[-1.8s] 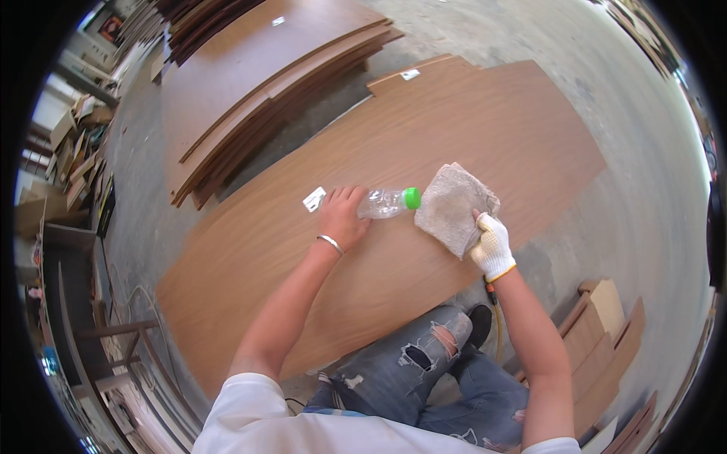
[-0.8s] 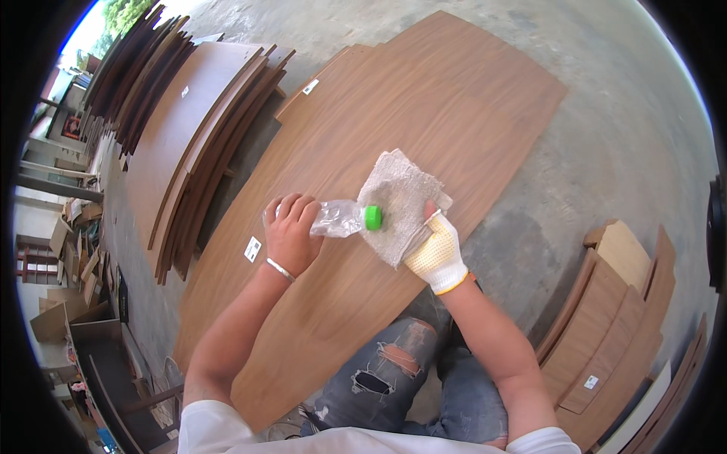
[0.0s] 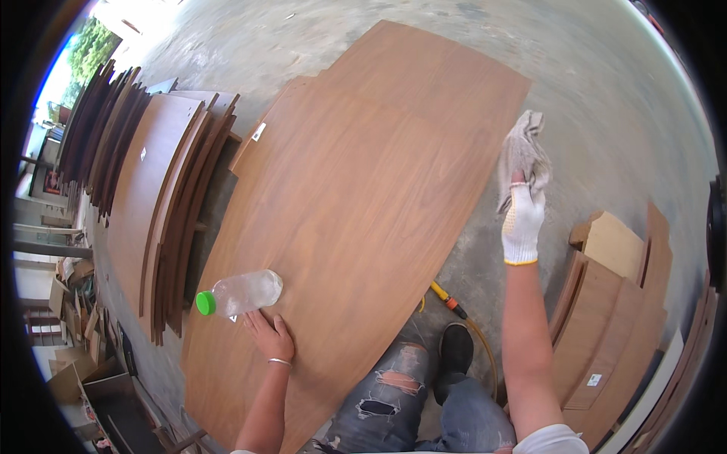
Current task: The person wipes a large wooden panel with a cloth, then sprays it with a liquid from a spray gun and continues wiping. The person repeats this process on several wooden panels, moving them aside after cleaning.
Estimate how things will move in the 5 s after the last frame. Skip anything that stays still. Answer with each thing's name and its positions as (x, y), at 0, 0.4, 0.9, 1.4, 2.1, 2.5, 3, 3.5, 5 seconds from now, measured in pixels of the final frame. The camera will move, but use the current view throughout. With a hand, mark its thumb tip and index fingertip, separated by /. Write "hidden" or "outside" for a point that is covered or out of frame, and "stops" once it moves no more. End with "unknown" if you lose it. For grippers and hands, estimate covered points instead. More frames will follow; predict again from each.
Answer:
gray-beige wiping cloth: (524, 159) (449, 131) (329, 82) (359, 86) (483, 142) (334, 87) (465, 137) (431, 123) (223, 249)
left hand: (277, 317)/(251, 305) (288, 328)/(264, 317) (299, 332)/(278, 320) (300, 335)/(276, 321) (294, 328)/(271, 317) (290, 330)/(263, 317) (288, 324)/(264, 313) (287, 323)/(262, 308) (309, 328)/(293, 313)
right hand: (510, 173)/(517, 154) (432, 151)/(444, 124) (325, 95)/(327, 84) (348, 103)/(358, 82) (474, 166)/(481, 136) (317, 102)/(321, 91) (452, 160)/(464, 131) (421, 145)/(432, 122) (232, 263)/(227, 258)

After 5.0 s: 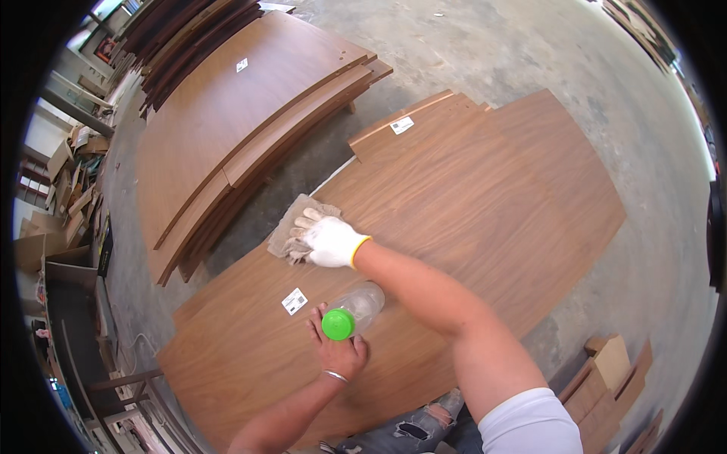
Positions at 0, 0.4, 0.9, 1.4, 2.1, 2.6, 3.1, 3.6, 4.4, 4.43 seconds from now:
gray-beige wiping cloth: (301, 228) (412, 148) (448, 166) (422, 346) (286, 244) (324, 208) (229, 292) (407, 154) (204, 315) (205, 318)
left hand: (356, 344)/(342, 321) (365, 337)/(340, 310) (363, 331)/(346, 302) (376, 307)/(371, 275) (283, 378)/(272, 354) (283, 377)/(271, 353) (283, 378)/(269, 353) (285, 377)/(272, 352) (293, 376)/(283, 352) (294, 376)/(284, 353)
right hand: (307, 249)/(300, 239) (409, 172)/(409, 148) (446, 195)/(455, 167) (422, 372)/(411, 356) (283, 267)/(280, 246) (316, 231)/(317, 210) (235, 311)/(230, 296) (380, 160)/(402, 142) (213, 330)/(210, 312) (212, 336)/(208, 319)

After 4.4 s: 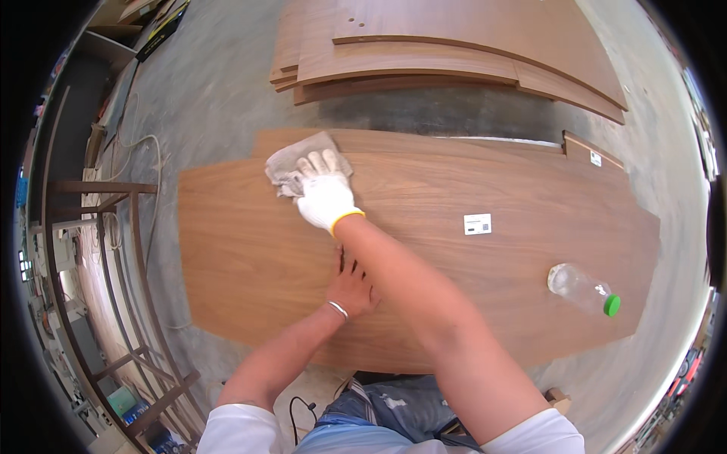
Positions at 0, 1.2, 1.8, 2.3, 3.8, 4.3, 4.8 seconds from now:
gray-beige wiping cloth: (307, 163) (460, 146) (278, 161) (495, 154) (528, 333) (529, 336) (598, 326)
left hand: (376, 285)/(380, 255) (379, 284)/(383, 250) (386, 282)/(384, 256) (375, 283)/(380, 248) (508, 139)/(511, 122) (512, 149)/(522, 131) (502, 136)/(508, 120)
right hand: (304, 191)/(307, 165) (448, 168)/(459, 146) (282, 190)/(272, 167) (489, 173)/(494, 152) (514, 354)/(528, 342) (521, 356)/(533, 343) (582, 336)/(596, 334)

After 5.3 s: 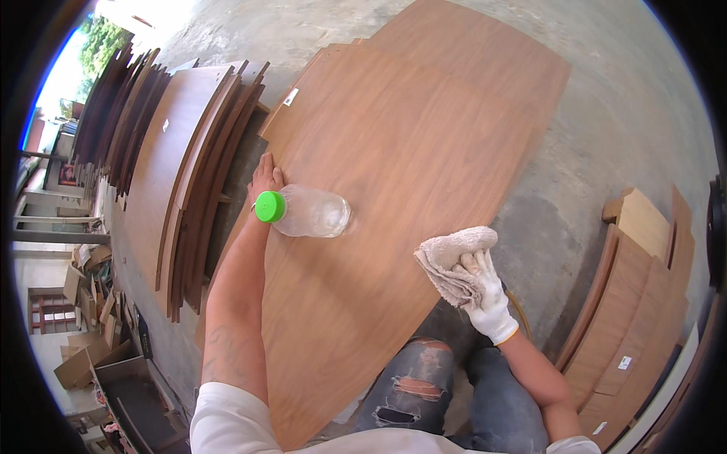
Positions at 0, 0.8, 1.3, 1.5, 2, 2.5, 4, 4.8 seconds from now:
clear plastic bottle with green cap: (304, 211) (304, 211) (337, 204) (505, 253) hidden hidden (554, 267) (554, 267)
gray-beige wiping cloth: (456, 263) (443, 263) (518, 241) (594, 245) (556, 275) (560, 245) (524, 220) (524, 220)
large brown wooden panel: (337, 250) (345, 247) (362, 249) (362, 249) (362, 249) (346, 248) (320, 287) (318, 278)
left hand: (275, 170)/(267, 153) (283, 219)/(271, 207) (354, 219)/(325, 195) (472, 261)/(478, 231) (533, 300)/(537, 273) (376, 360)/(380, 338) (341, 388)/(328, 369) (340, 390)/(326, 372)
right hand: (464, 294)/(457, 266) (463, 299)/(453, 273) (539, 268)/(538, 246) (590, 289)/(602, 264) (569, 291)/(578, 269) (568, 260)/(568, 241) (590, 297)/(600, 260) (450, 280)/(442, 276)

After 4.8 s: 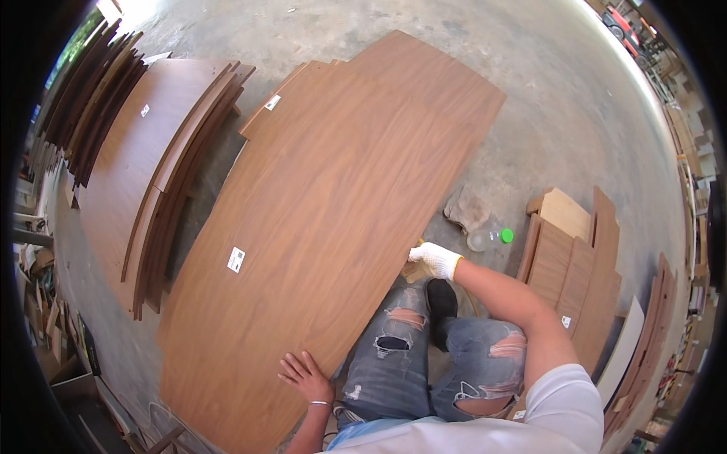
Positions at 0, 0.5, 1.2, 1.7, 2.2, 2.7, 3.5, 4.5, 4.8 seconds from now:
large brown wooden panel: (298, 255) (289, 255) (286, 343) (198, 394) (209, 195) (228, 200) (292, 208) (304, 227) (304, 226)
left hand: (315, 372)/(303, 352) (311, 373)/(297, 351) (300, 449)/(283, 409) (162, 408)/(161, 362) (86, 165)/(86, 183) (104, 165)/(103, 186) (179, 195)/(175, 216) (210, 233)/(200, 225) (198, 244)/(191, 233)
right hand: (408, 256)/(399, 255) (391, 246)/(388, 248) (472, 261)/(463, 267) (509, 145)/(498, 203) (444, 290)/(431, 291) (443, 266)/(435, 271) (412, 277)/(400, 271) (382, 249)/(389, 265) (369, 282)/(373, 292)

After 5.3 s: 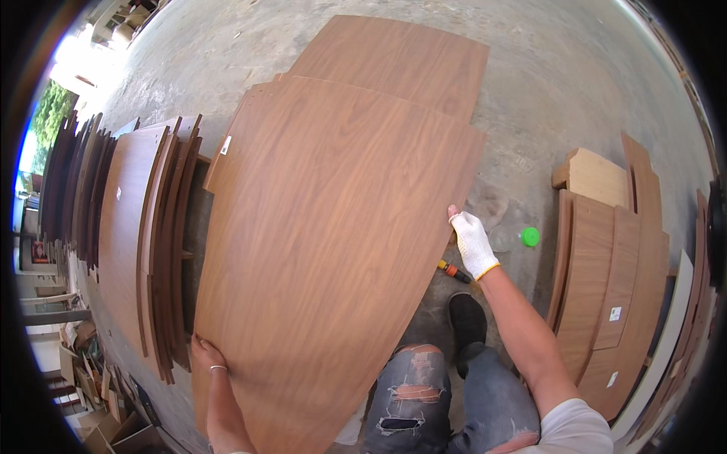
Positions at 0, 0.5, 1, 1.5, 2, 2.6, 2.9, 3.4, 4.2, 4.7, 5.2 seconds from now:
gray-beige wiping cloth: (488, 204) (488, 204) (488, 204) (488, 204) (480, 203) (520, 210) (528, 229) (458, 293) (483, 291) (495, 308) (549, 281)
large brown wooden panel: (312, 289) (298, 316) (307, 312) (313, 309) (314, 298) stops
left hand: (201, 339)/(193, 331) (204, 332)/(194, 326) (360, 163)/(361, 140) (362, 153)/(357, 130) (362, 153)/(358, 130) (357, 154)/(354, 132) (425, 254)/(438, 232) (399, 280)/(432, 262) (413, 277)/(442, 278) (456, 278)/(453, 262) (516, 252)/(516, 229)
right hand: (449, 210)/(445, 226) (414, 265)/(419, 283) (414, 265)/(419, 288) (440, 258)/(435, 260) (470, 218)/(472, 205) (543, 208)/(538, 190) (519, 264)/(522, 236) (540, 300)/(493, 265) (502, 295)/(485, 278) (503, 319)/(502, 302) (560, 294)/(554, 281)

